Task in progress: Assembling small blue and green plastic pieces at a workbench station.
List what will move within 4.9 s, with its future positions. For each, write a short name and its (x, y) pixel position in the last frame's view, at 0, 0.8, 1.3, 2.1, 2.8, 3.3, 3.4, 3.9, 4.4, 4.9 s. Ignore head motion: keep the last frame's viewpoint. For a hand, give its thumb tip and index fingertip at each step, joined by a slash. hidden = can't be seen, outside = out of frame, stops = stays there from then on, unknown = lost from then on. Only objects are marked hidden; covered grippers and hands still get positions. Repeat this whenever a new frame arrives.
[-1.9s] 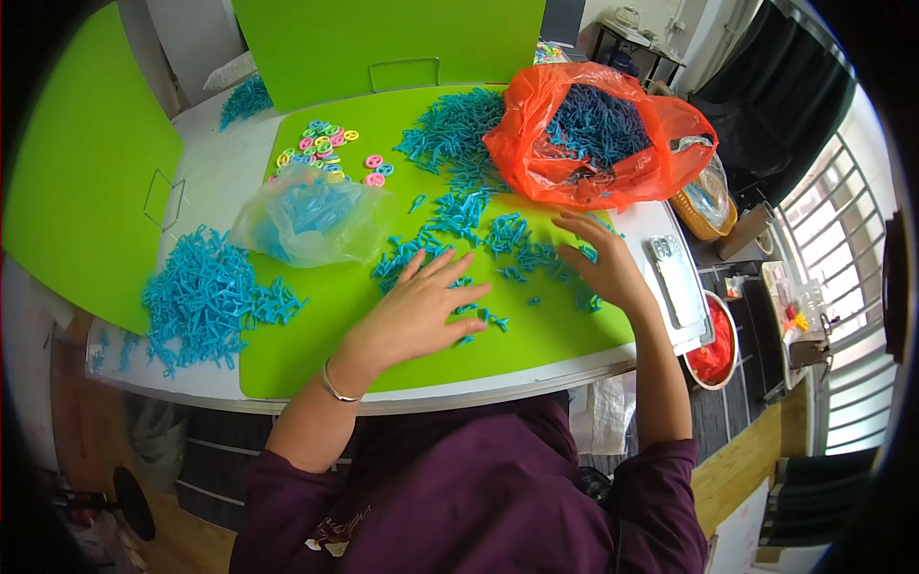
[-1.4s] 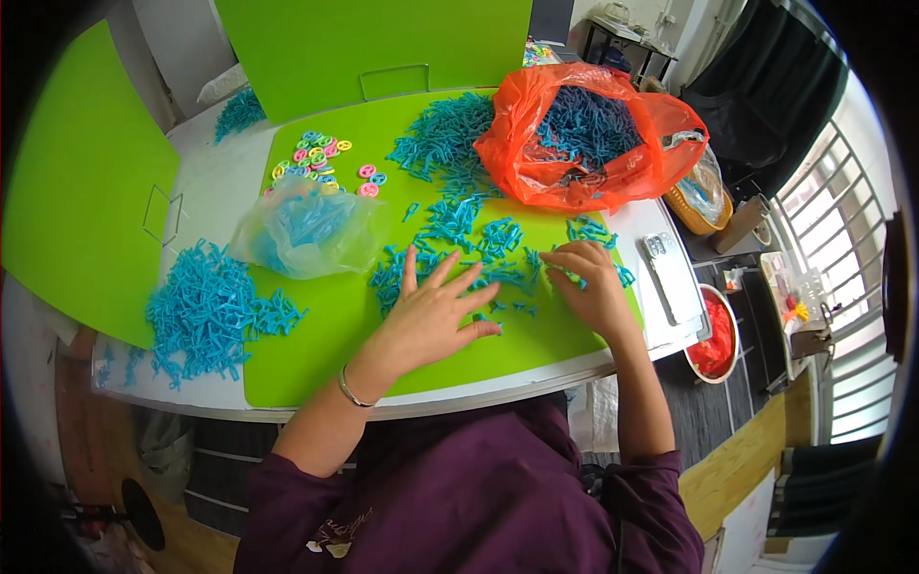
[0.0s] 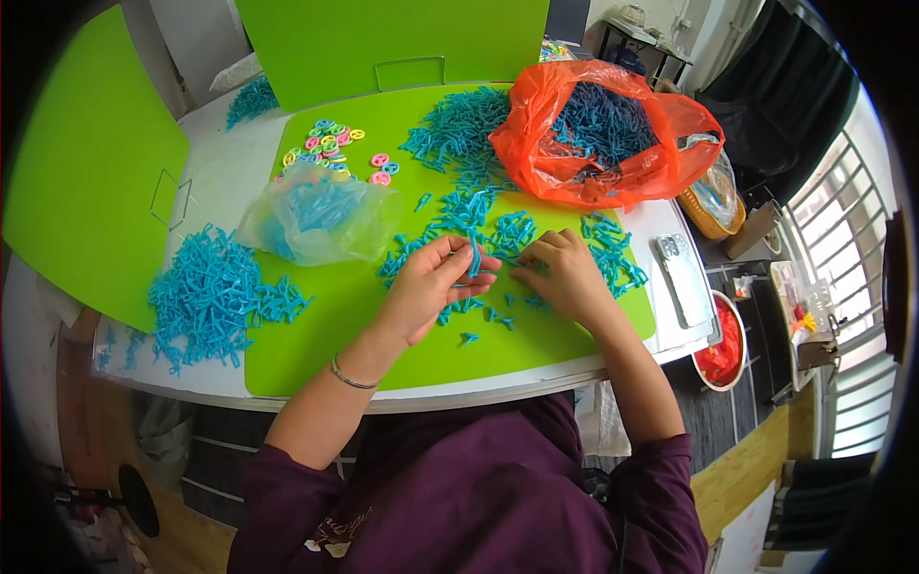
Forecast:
blue plastic toy frame: (474, 255) (487, 268) (492, 268) (491, 263) (497, 280) (501, 270) (452, 250) (485, 260) (493, 250) (513, 277)
small blue plastic fork piece: hidden (519, 256) (505, 261) (507, 259) (508, 271) hidden hidden hidden hidden hidden
left hand: (467, 248)/(482, 251) (479, 262)/(491, 252) (484, 266)/(495, 253) (483, 267)/(492, 252) (496, 285)/(502, 277) (490, 268)/(503, 252) (473, 248)/(485, 235) (472, 246)/(488, 234) (482, 255)/(492, 243) (496, 278)/(503, 268)
right hand: (528, 270)/(530, 261) (531, 263)/(530, 252) (521, 278)/(517, 261) (525, 273)/(528, 260) (519, 286)/(522, 276) (513, 278)/(509, 264) (528, 251)/(521, 241) (526, 259)/(530, 251) (524, 264)/(526, 251) (532, 257)/(523, 251)

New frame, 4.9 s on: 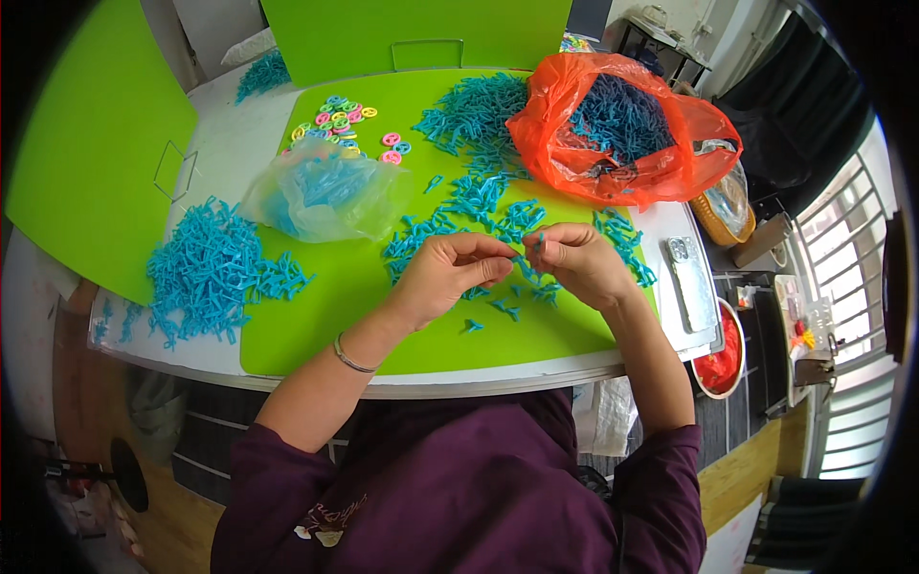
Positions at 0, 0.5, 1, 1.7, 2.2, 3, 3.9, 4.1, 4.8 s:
blue plastic toy frame: (523, 267) (512, 288) (511, 288) (513, 253) (489, 243) (509, 252) (508, 251) (506, 249) (374, 161)
left hand: (506, 267)/(512, 256) (501, 270)/(504, 259) (505, 268)/(499, 268) (497, 251)/(506, 256) (472, 227)/(482, 227) (492, 245)/(502, 241) (495, 253)/(497, 245) (493, 252)/(498, 247) (340, 173)/(366, 158)
right hand: (543, 247)/(534, 241) (527, 256)/(519, 259) (531, 260)/(523, 259) (529, 231)/(515, 230) (531, 271)/(531, 263) (527, 249)/(524, 246) (521, 257)/(520, 259) (516, 258)/(517, 260) (565, 204)/(554, 205)

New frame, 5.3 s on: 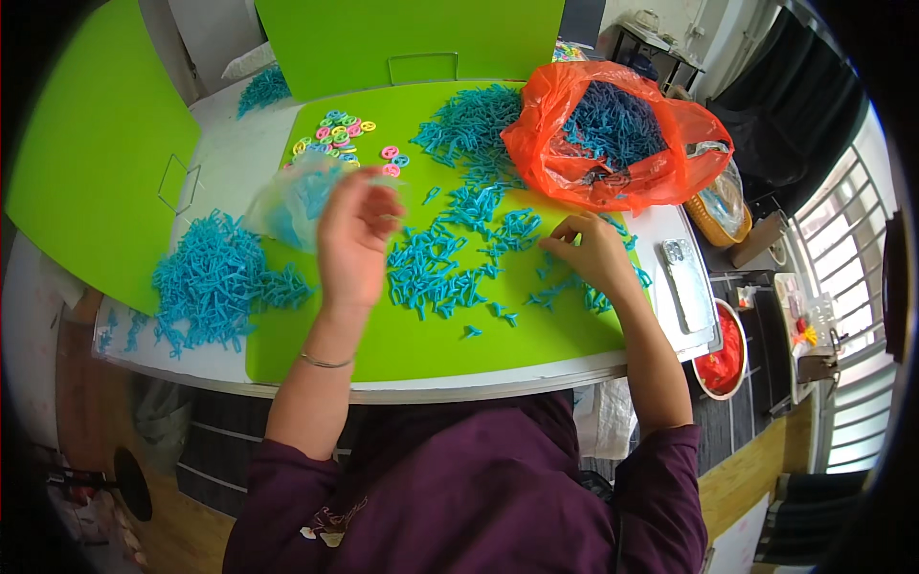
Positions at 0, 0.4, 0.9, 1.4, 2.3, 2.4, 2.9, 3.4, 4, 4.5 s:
blue plastic toy frame: hidden hidden hidden hidden hidden hidden (475, 232) (483, 240) (495, 262) (501, 230)
small blue plastic fork piece: hidden hidden (523, 238) (502, 250) (517, 243) (516, 243) (504, 247) (496, 257) (501, 259) hidden
left hand: (349, 184)/(372, 171) (490, 262)/(490, 254) (497, 262)/(496, 249) (489, 245)/(495, 246) (479, 293)/(466, 283) (480, 290)/(465, 280) (472, 235)/(478, 224) (478, 241)/(484, 226) (487, 244)/(490, 223) (495, 244)/(492, 218)
right hand: (557, 248)/(564, 239) (554, 230)/(553, 219) (532, 240)/(534, 233) (511, 252)/(506, 249) (527, 238)/(522, 249) (527, 239)/(522, 250) (520, 249)/(516, 251) (513, 261)/(514, 254) (511, 266)/(508, 252) (510, 250)/(501, 262)

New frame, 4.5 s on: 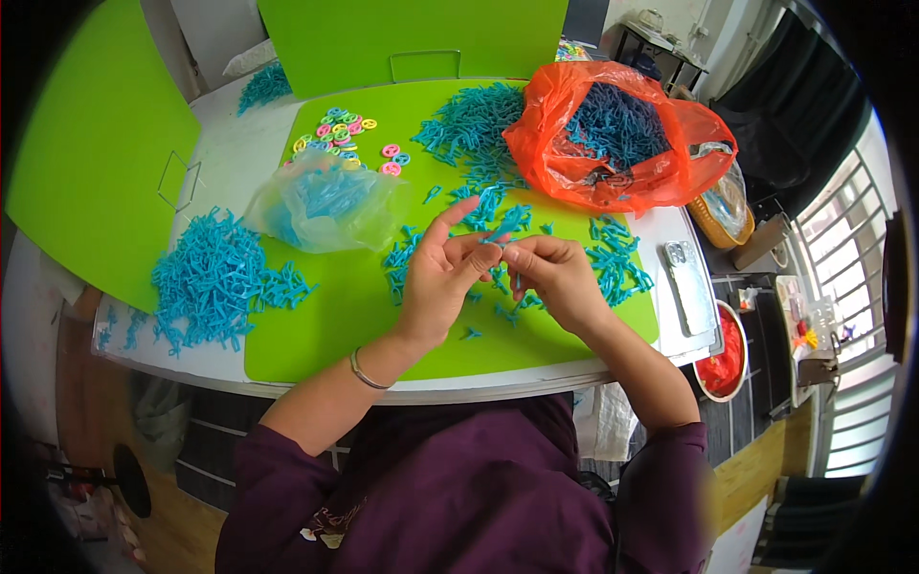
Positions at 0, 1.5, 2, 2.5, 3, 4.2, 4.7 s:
blue plastic toy frame: (501, 231) (513, 283) (509, 289) (503, 287) (484, 252) (497, 256) (501, 255)
left hand: (495, 245)/(493, 218) (498, 267)/(501, 263) (496, 275)/(496, 272) (490, 285)/(488, 283) (474, 235)/(480, 233) (482, 244)/(487, 242) (484, 246)/(494, 244)
right hand: (511, 250)/(501, 263) (535, 254)/(527, 253) (524, 265)/(520, 263) (515, 275)/(512, 275) (517, 252)/(507, 245) stops

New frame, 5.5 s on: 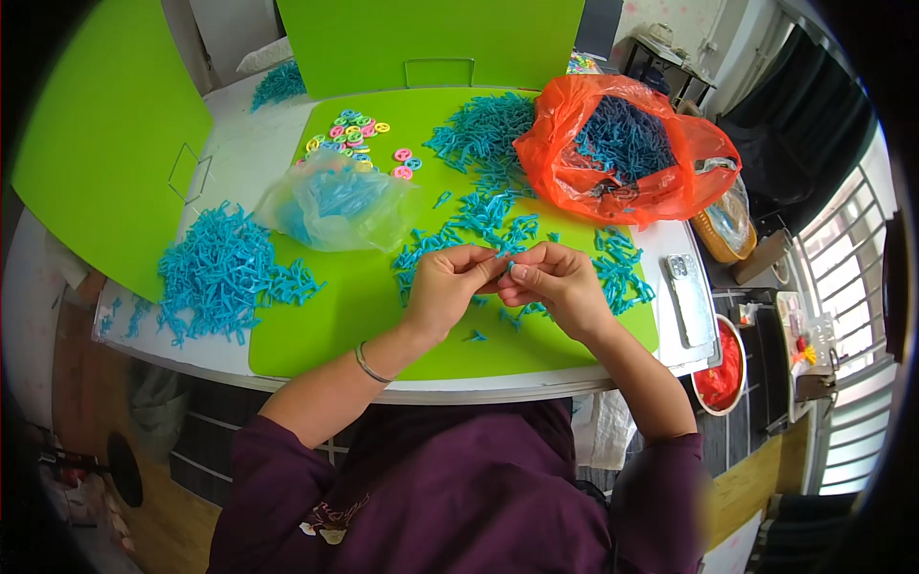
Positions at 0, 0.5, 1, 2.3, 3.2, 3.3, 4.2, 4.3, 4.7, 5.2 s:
blue plastic toy frame: (507, 260) (449, 211) hidden hidden hidden hidden hidden hidden hidden hidden
blue plastic toy frame: hidden hidden hidden (501, 259) (471, 239) (472, 239) (500, 264) stops
left hand: (498, 259)/(506, 259) (461, 230)/(460, 220) (198, 211)/(223, 172) (493, 270)/(501, 229) (466, 238)/(475, 218) (466, 237)/(476, 218) (486, 251)/(495, 246) (491, 253)/(499, 247) stops
right hand: (521, 265)/(515, 265) (548, 232)/(532, 230) (553, 233)/(548, 219) (521, 253)/(520, 232) (536, 247)/(537, 240) (536, 248)/(537, 239) (527, 264)/(518, 259) stops

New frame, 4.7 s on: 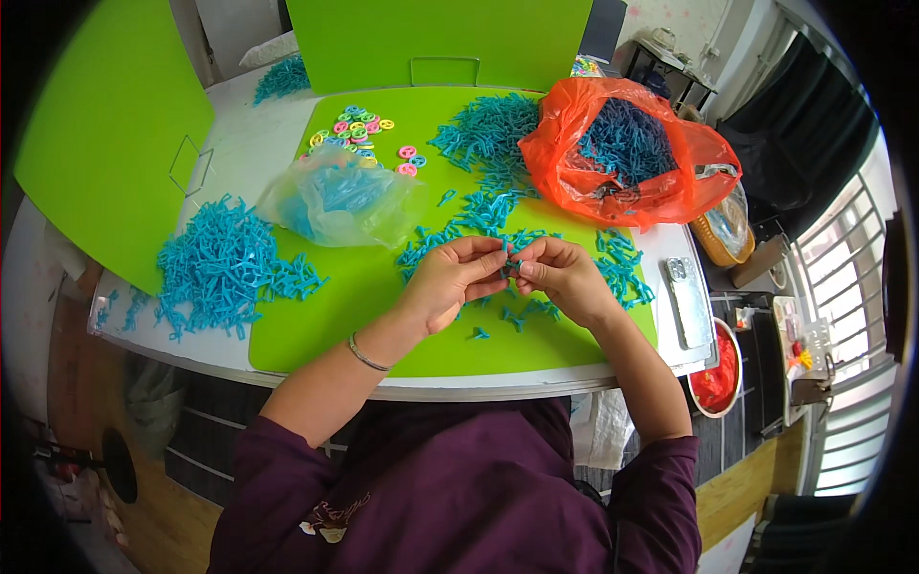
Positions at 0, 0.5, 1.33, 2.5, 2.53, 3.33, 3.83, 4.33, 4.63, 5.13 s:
blue plastic toy frame: (508, 263) (509, 262) (492, 238) (493, 250) (493, 251) (493, 253) (499, 248) (500, 260) (509, 242) (457, 232)
left hand: (496, 252)/(503, 248) (499, 256)/(503, 250) (503, 251)/(500, 237) (486, 243)/(505, 239) (487, 244)/(506, 239) (487, 246)/(510, 239) (493, 255)/(508, 236) (497, 261)/(512, 263) (509, 257)/(520, 243) (479, 235)/(481, 227)
right hand: (524, 266)/(518, 263) (525, 264)/(521, 264) (545, 237)/(537, 232) (531, 249)/(527, 234) (531, 250)/(526, 235) (532, 253)/(530, 236) (528, 256)/(525, 248) (533, 263)/(524, 253) (527, 247)/(527, 248) (523, 274)/(526, 265)

